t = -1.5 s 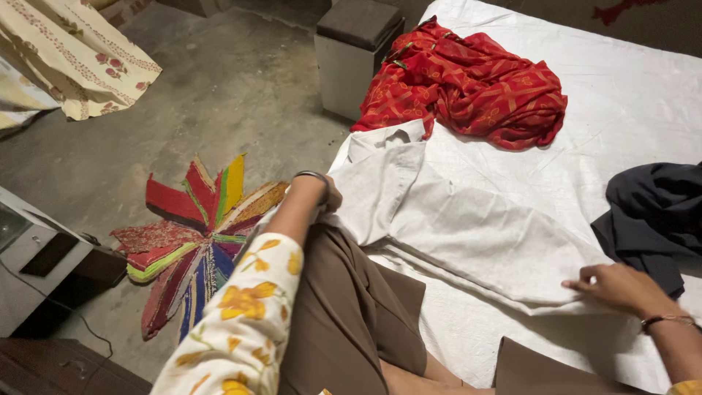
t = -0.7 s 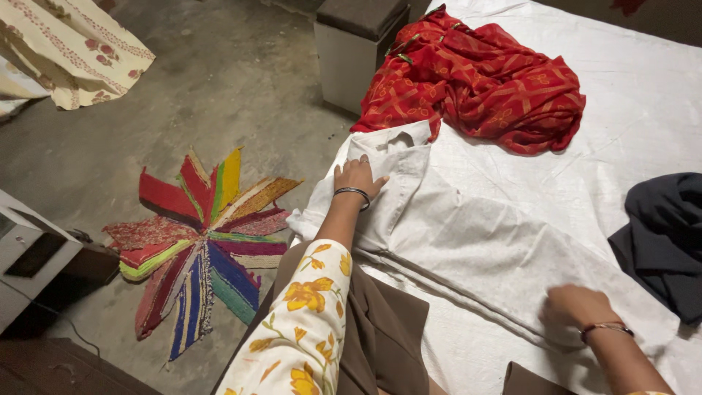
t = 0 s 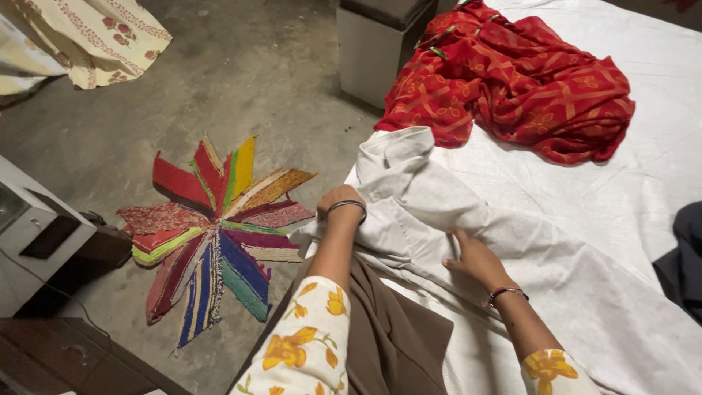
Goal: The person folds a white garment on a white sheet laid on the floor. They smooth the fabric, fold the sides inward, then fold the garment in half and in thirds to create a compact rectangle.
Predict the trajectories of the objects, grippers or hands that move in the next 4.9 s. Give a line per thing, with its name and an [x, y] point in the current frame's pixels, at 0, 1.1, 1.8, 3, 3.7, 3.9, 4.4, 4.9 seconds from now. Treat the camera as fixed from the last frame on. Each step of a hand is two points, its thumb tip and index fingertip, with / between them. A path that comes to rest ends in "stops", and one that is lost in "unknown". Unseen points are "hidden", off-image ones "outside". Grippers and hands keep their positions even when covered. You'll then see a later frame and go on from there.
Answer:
white collared shirt: [483, 258] [440, 224] [439, 215] [442, 213] [445, 209] [444, 208] [430, 206] [429, 207]
left hand: [356, 197]/[347, 195] [386, 146]/[374, 135] [390, 122]/[379, 109] [390, 128]/[385, 102] [392, 119]/[378, 101] [392, 109]/[377, 98] [404, 103]/[387, 96] [387, 102]/[377, 97]
right hand: [444, 262]/[450, 229] [442, 133]/[442, 125] [430, 128]/[440, 105] [459, 127]/[461, 116] [445, 120]/[454, 113] [442, 110]/[453, 104] [419, 99]/[431, 88] [404, 128]/[414, 96]

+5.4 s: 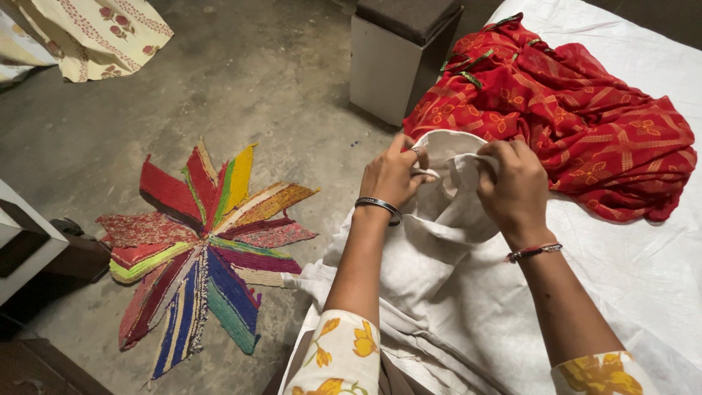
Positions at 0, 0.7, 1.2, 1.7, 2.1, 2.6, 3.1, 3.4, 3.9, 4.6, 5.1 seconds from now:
white collared shirt: [477, 285] [466, 288] [478, 287] [481, 283] [488, 295] [497, 309] [506, 312] [496, 309] [482, 299] [498, 312] [551, 330]
left hand: [432, 173]/[424, 154] [425, 136]/[423, 147] [407, 153]/[405, 138] [394, 157]/[387, 133] [426, 160]/[409, 140] [483, 254]/[470, 205] [498, 281]/[491, 232] [532, 320]/[528, 269] [567, 377]/[558, 315] [576, 388]/[562, 322] outside/[637, 353]
right hand: [480, 163]/[485, 153] [423, 176]/[445, 133] [484, 197]/[498, 174] [494, 233]/[515, 215] [576, 245]/[580, 237] [640, 339]/[657, 323] [637, 380]/[659, 355] outside/[682, 372] outside outside outside

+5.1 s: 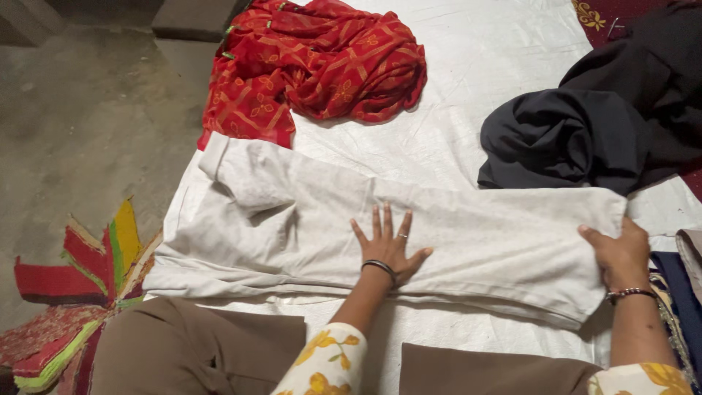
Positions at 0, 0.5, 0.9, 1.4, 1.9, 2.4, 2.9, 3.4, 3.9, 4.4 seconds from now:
white collared shirt: [362, 225] [379, 230] [377, 238] [360, 236] [341, 234] [332, 223] [330, 215] [327, 212] [326, 206] [320, 198]
left hand: [432, 251]/[408, 210] [452, 242]/[430, 205] [349, 218]/[350, 207] [254, 231]/[241, 225] [244, 222]/[225, 215] [242, 179]/[244, 165] [258, 167]/[246, 136] [252, 179]/[245, 167] [243, 189]/[242, 193] [229, 180]/[224, 177]
right hand: [581, 231]/[597, 220] [566, 223]/[609, 200] [422, 217]/[421, 191] [300, 224]/[293, 198] [286, 182]/[284, 161] [245, 176]/[247, 148] [259, 155]/[271, 145] [273, 118]/[284, 112] [301, 144]/[312, 130] [260, 145]/[259, 126]

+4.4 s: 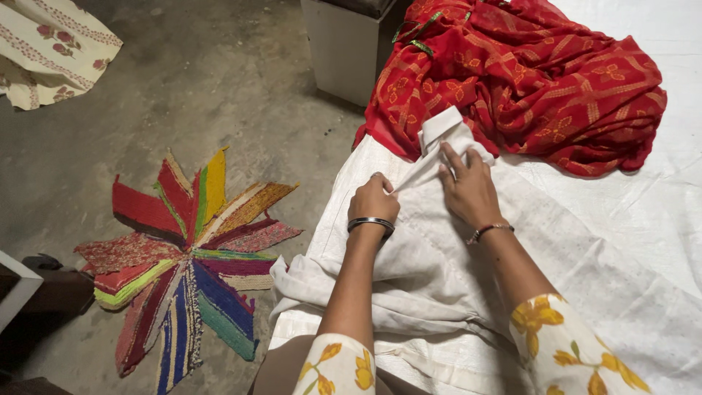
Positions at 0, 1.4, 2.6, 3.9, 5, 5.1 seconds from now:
white collared shirt: [505, 252] [509, 259] [503, 252] [517, 284] [529, 282] [528, 284]
left hand: [396, 195]/[388, 190] [385, 207]/[394, 202] [487, 191]/[476, 166] [540, 272]/[532, 237] [660, 326]/[639, 276] [662, 327]/[639, 277]
right hand: [443, 166]/[446, 143] [468, 207]/[483, 183] [461, 221]/[492, 188] outside outside outside

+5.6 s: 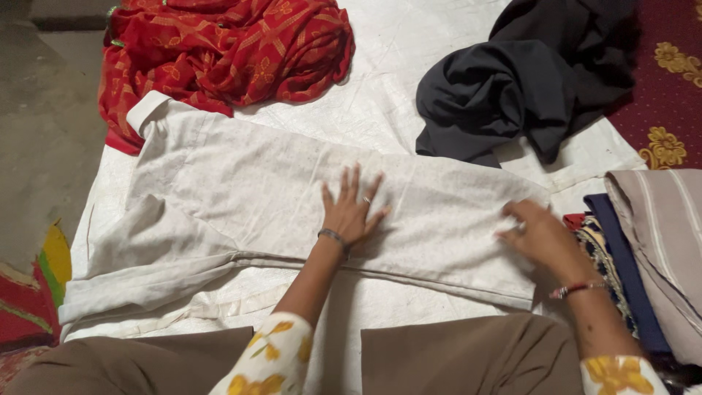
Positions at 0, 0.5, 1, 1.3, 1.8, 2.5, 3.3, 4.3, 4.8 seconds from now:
white collared shirt: [307, 204] [327, 208] [321, 202] [317, 206] [320, 205] [317, 207] [312, 201] stops
left hand: [390, 212]/[381, 175] [399, 286]/[404, 250] [398, 211]/[386, 180] [379, 200]/[365, 173] [389, 197]/[375, 172] stops
right hand: [498, 239]/[510, 215] [518, 297]/[519, 288] [460, 204]/[476, 183] [487, 206]/[515, 196] [512, 196]/[534, 185] [540, 192]/[537, 190] [570, 200]/[562, 188] [558, 198]/[559, 194] [564, 196]/[560, 184]

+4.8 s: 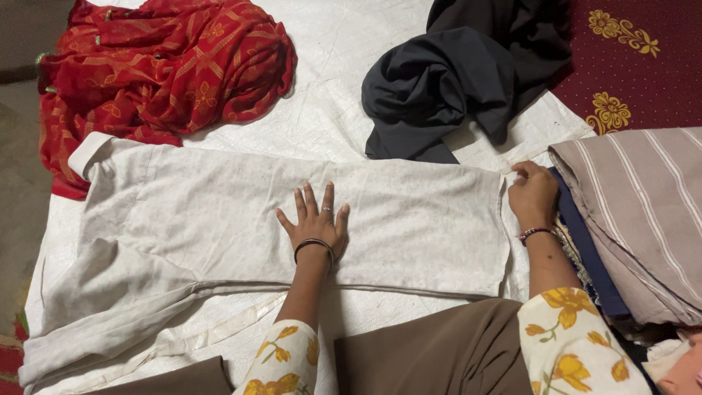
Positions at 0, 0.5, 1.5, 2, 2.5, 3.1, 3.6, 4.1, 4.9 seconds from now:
white collared shirt: [269, 223] [267, 223] [279, 225] [280, 225] [289, 230] [286, 229] [281, 230] [278, 231] [272, 224]
left hand: [345, 208]/[328, 184] [345, 207]/[328, 184] [349, 207]/[332, 184] [332, 211]/[316, 187] [256, 200]/[235, 180] [258, 188]/[244, 166] [236, 211]/[214, 190] [190, 239]/[170, 217] [59, 342]/[75, 312]
right hand: [517, 180]/[512, 169] [504, 196]/[515, 186] [472, 184]/[507, 175] [363, 212]/[377, 185] [369, 215]/[381, 188] [371, 216]/[382, 189] [373, 216]/[383, 189] [378, 221]/[389, 192] [214, 288]/[202, 268]

